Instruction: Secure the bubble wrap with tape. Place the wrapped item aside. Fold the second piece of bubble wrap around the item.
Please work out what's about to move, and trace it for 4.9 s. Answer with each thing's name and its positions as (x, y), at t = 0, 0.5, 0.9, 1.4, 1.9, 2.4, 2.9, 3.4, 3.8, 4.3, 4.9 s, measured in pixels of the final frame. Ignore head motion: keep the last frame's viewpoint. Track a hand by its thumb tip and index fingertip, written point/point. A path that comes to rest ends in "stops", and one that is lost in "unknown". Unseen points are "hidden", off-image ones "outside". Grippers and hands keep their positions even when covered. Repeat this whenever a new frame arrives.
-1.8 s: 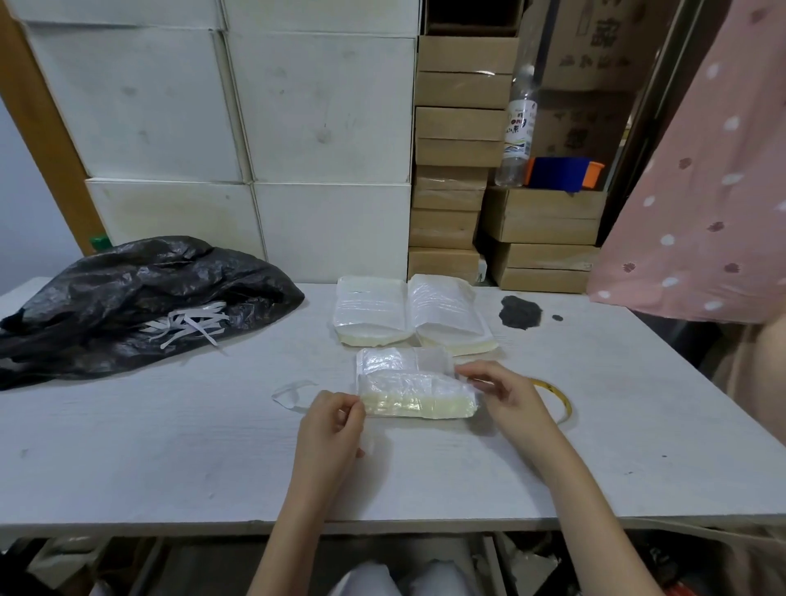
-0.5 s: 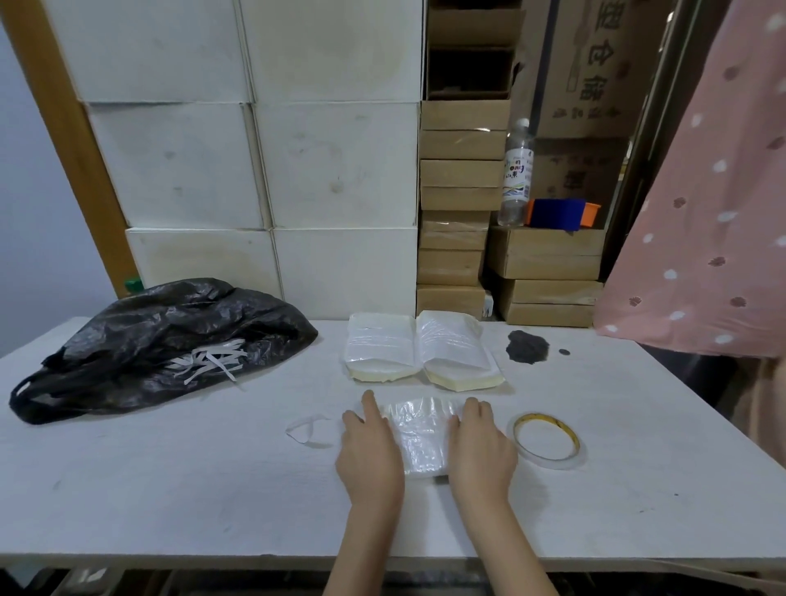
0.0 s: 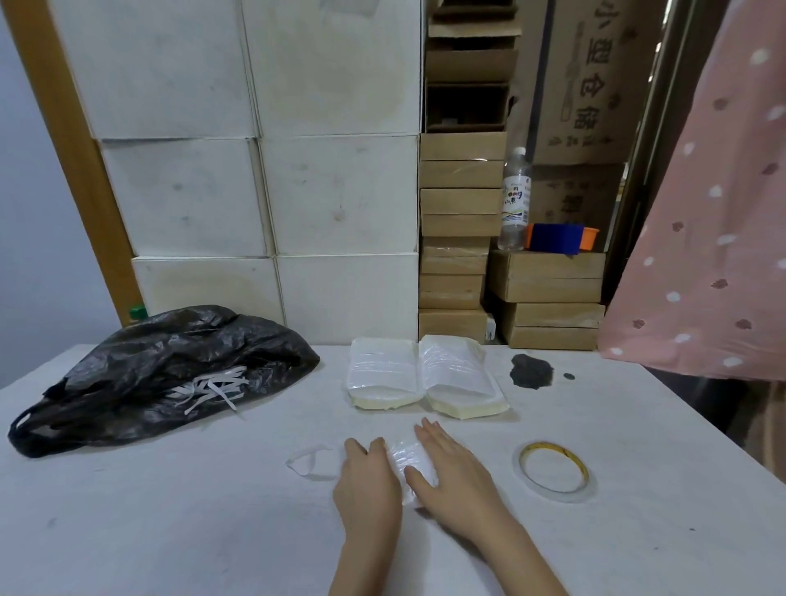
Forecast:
white bubble wrap package: (411, 467) (429, 471) (425, 472) (417, 400) (426, 365) (482, 368) (537, 352) (530, 364) (539, 365) stops
white bubble wrap pouch with yellowish flap: (461, 375) (461, 375) (461, 375) (461, 375) (461, 375) (461, 375) (461, 375) (461, 375) (505, 349) (495, 341) outside
left hand: (387, 477)/(385, 467) (422, 454)/(411, 423) (397, 438)/(366, 459) (393, 380)/(369, 379) (401, 344)/(389, 343) (460, 347)/(448, 349) (515, 334)/(487, 334) (493, 339)/(479, 335) (429, 348)/(429, 356) (438, 320)/(421, 337) (394, 433)/(374, 458)
right hand: (407, 461)/(414, 414) (428, 451)/(427, 421) (449, 435)/(468, 458) (444, 375)/(452, 395) (448, 338)/(462, 349) (507, 348)/(513, 360) (563, 334)/(574, 351) (565, 338)/(571, 345) (480, 349)/(481, 351) (480, 320)/(493, 329) (457, 431)/(474, 441)

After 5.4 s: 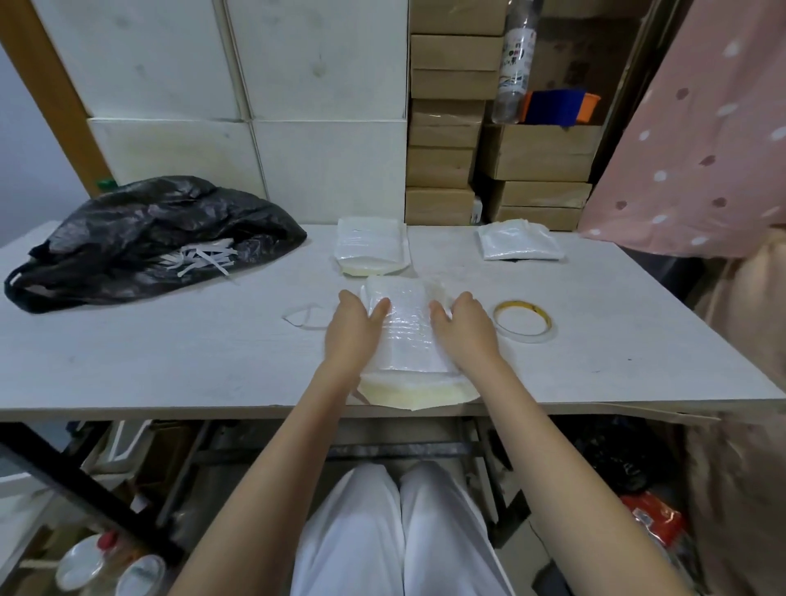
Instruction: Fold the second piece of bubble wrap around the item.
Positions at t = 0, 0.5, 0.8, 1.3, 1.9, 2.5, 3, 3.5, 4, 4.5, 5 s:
white bubble wrap pouch with yellowish flap: (409, 338) (414, 340) (410, 337) (411, 299) (408, 303) (393, 304) (408, 297) (419, 312) stops
left hand: (384, 297)/(360, 308) (349, 366)/(396, 331) (370, 373)/(393, 339) (374, 287)/(367, 316) (374, 291)/(365, 323) (375, 279)/(345, 262) (422, 328)/(404, 289) (422, 332)/(403, 289) (409, 305)/(411, 243) (393, 321)/(402, 307) (420, 348)/(407, 299)
right hand: (437, 300)/(454, 309) (461, 355)/(434, 325) (459, 360)/(430, 335) (440, 297)/(461, 324) (442, 294)/(465, 281) (399, 318)/(394, 292) (421, 330)/(412, 291) (410, 296)/(419, 257) (410, 299)/(417, 265) (435, 314)/(423, 301) (432, 346)/(426, 308)

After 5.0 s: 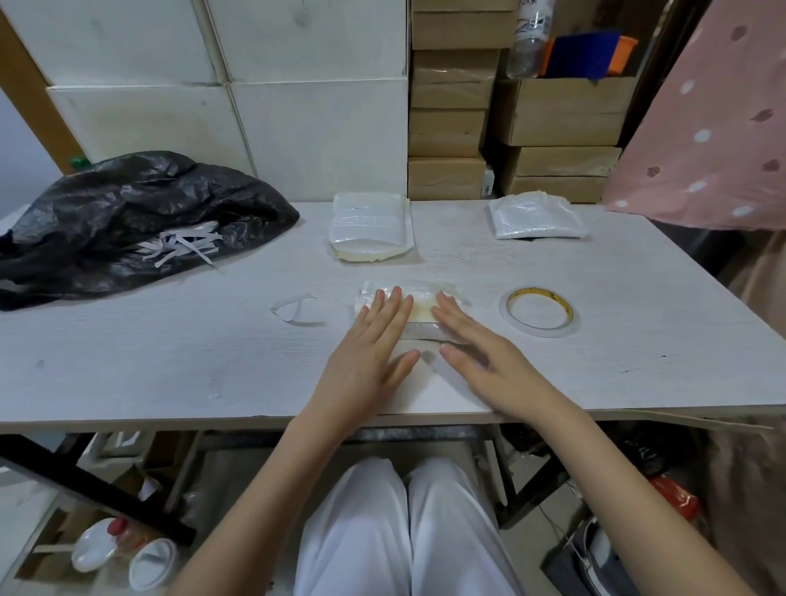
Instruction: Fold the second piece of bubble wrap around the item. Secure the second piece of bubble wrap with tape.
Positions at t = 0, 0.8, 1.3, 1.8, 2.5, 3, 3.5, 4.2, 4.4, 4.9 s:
white tape roll with yellow core: (538, 310) (538, 310) (538, 310) (538, 310) (454, 245) (435, 274) (432, 276) (445, 273) (449, 278) (438, 284)
left hand: (422, 350)/(407, 292) (401, 319)/(405, 281) (382, 307)/(382, 287) (384, 299)/(399, 280) (382, 316)/(417, 300) (416, 278)/(415, 244) (402, 282)/(402, 268) (395, 287)/(389, 286) (385, 285)/(372, 274) (362, 298)/(357, 291)
right hand: (436, 347)/(429, 302) (436, 310)/(443, 285) (446, 309)/(440, 289) (511, 333)/(555, 278) (461, 269)/(454, 246) (419, 298)/(449, 253) (411, 317)/(456, 252) (421, 303)/(474, 247) (416, 295)/(479, 250) (401, 303)/(468, 256)

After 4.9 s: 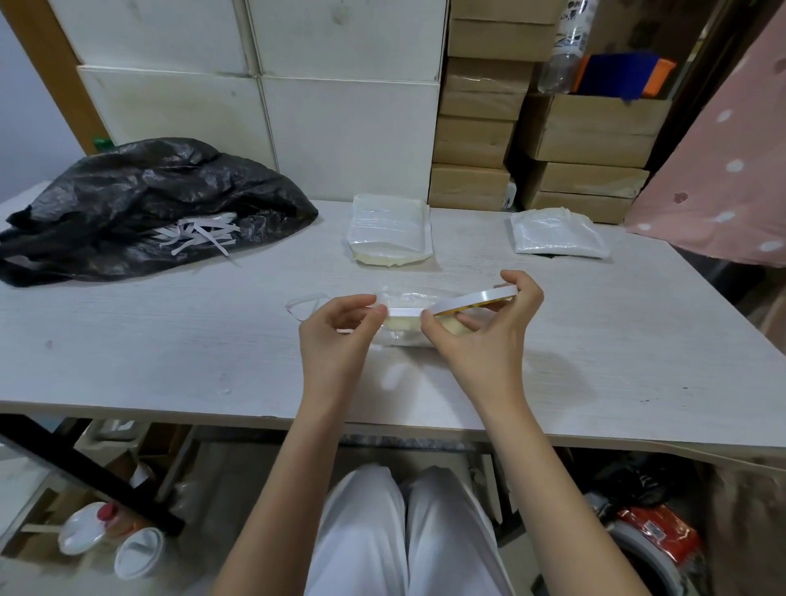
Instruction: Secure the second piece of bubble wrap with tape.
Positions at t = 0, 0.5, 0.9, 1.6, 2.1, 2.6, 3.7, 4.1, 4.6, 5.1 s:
white bubble wrap pouch with yellowish flap: (411, 322) (411, 322) (411, 322) (404, 317) (424, 313) (437, 319) (446, 320) (453, 317) (461, 321) (459, 324)
white tape roll with yellow core: (474, 300) (458, 300) (456, 304) (441, 303) (424, 302) (464, 299) (500, 299) (528, 306) (533, 322) (539, 327)
left hand: (383, 304)/(378, 297) (384, 310)/(371, 311) (382, 312)/(374, 312) (374, 313)/(369, 304) (386, 345)/(395, 344) (404, 325)/(403, 335) (413, 324)/(430, 314) (429, 317)/(428, 319) (446, 310)/(432, 303) (443, 310)/(461, 300)
right hand: (423, 312)/(496, 270) (404, 309)/(477, 267) (417, 314)/(475, 266) (413, 318)/(460, 261) (405, 323)/(443, 253) (412, 313)/(490, 253) (444, 302)/(527, 264) (472, 312)/(559, 271) (481, 315)/(556, 301) (488, 323)/(568, 308)

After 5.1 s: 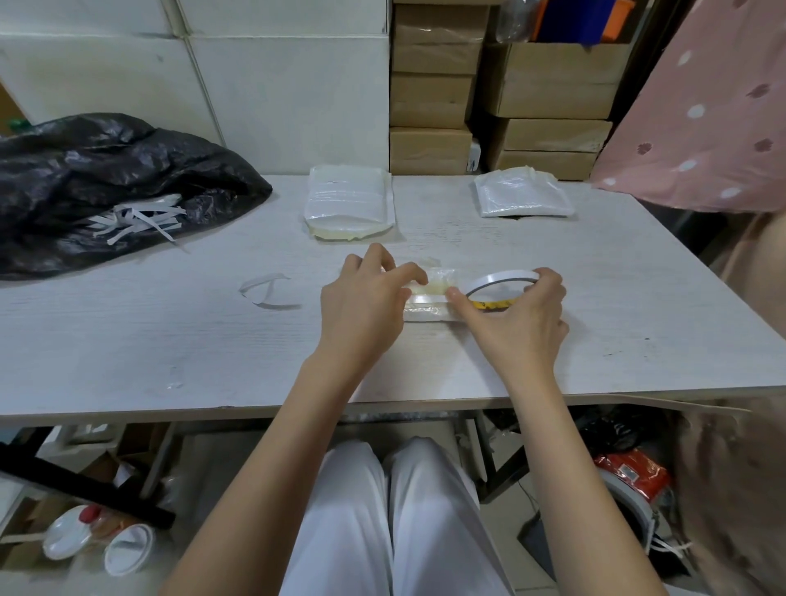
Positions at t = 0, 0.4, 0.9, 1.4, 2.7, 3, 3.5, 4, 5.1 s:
white bubble wrap pouch with yellowish flap: (420, 294) (422, 290) (422, 287) (421, 288) (406, 294) (381, 291) (372, 291) (382, 290) (385, 295)
white tape roll with yellow core: (501, 290) (515, 287) (501, 297) hidden (538, 304) stops
left hand: (402, 280)/(421, 269) (391, 287)/(452, 272) (391, 313)/(450, 301) (404, 296)/(448, 305) (403, 283)/(414, 242) (354, 283)/(359, 234) (336, 303)/(341, 306) (335, 290)/(342, 299) (330, 289)/(343, 292)
right hand: (450, 291)/(531, 268) (468, 290)/(527, 274) (482, 295)/(500, 285) (465, 299)/(464, 300) (419, 286)/(411, 283) (394, 277)/(392, 279) (372, 273)/(384, 265) (336, 280)/(341, 282) (334, 285)/(344, 287)

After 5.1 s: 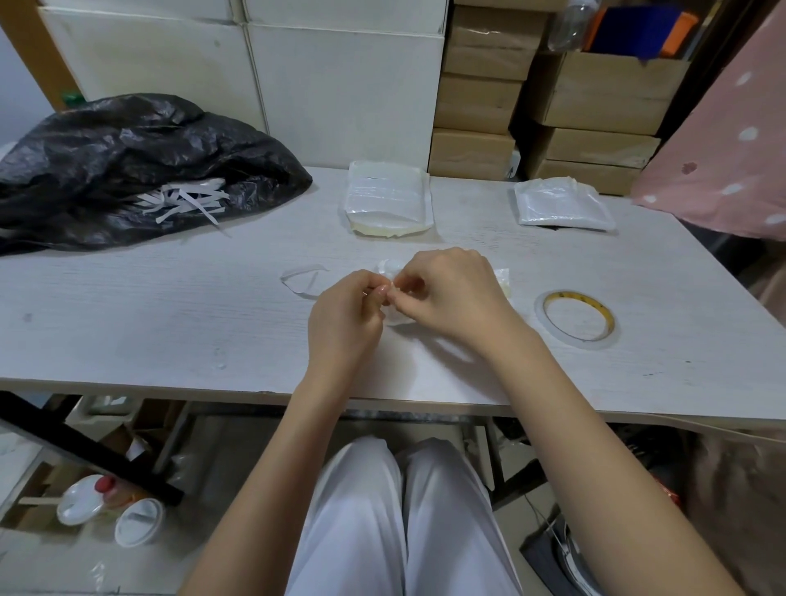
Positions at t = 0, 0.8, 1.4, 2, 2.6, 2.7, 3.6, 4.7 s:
white bubble wrap pouch with yellowish flap: (430, 295) (429, 294) (439, 294) (439, 292) (461, 297) (464, 299) (456, 299) (420, 288)
left hand: (375, 285)/(387, 288) (374, 287)/(381, 295) (374, 285)/(380, 292) (379, 289)/(375, 274) (414, 285)/(433, 287) (429, 292)/(433, 294) (430, 308)/(437, 293) (425, 308)/(433, 293)
right hand: (382, 281)/(389, 284) (423, 269)/(418, 275) (484, 270)/(480, 274) (474, 307)/(473, 303) (503, 288)/(509, 288) (511, 291)/(521, 288) (488, 196)/(485, 197) (310, 282)/(298, 257)

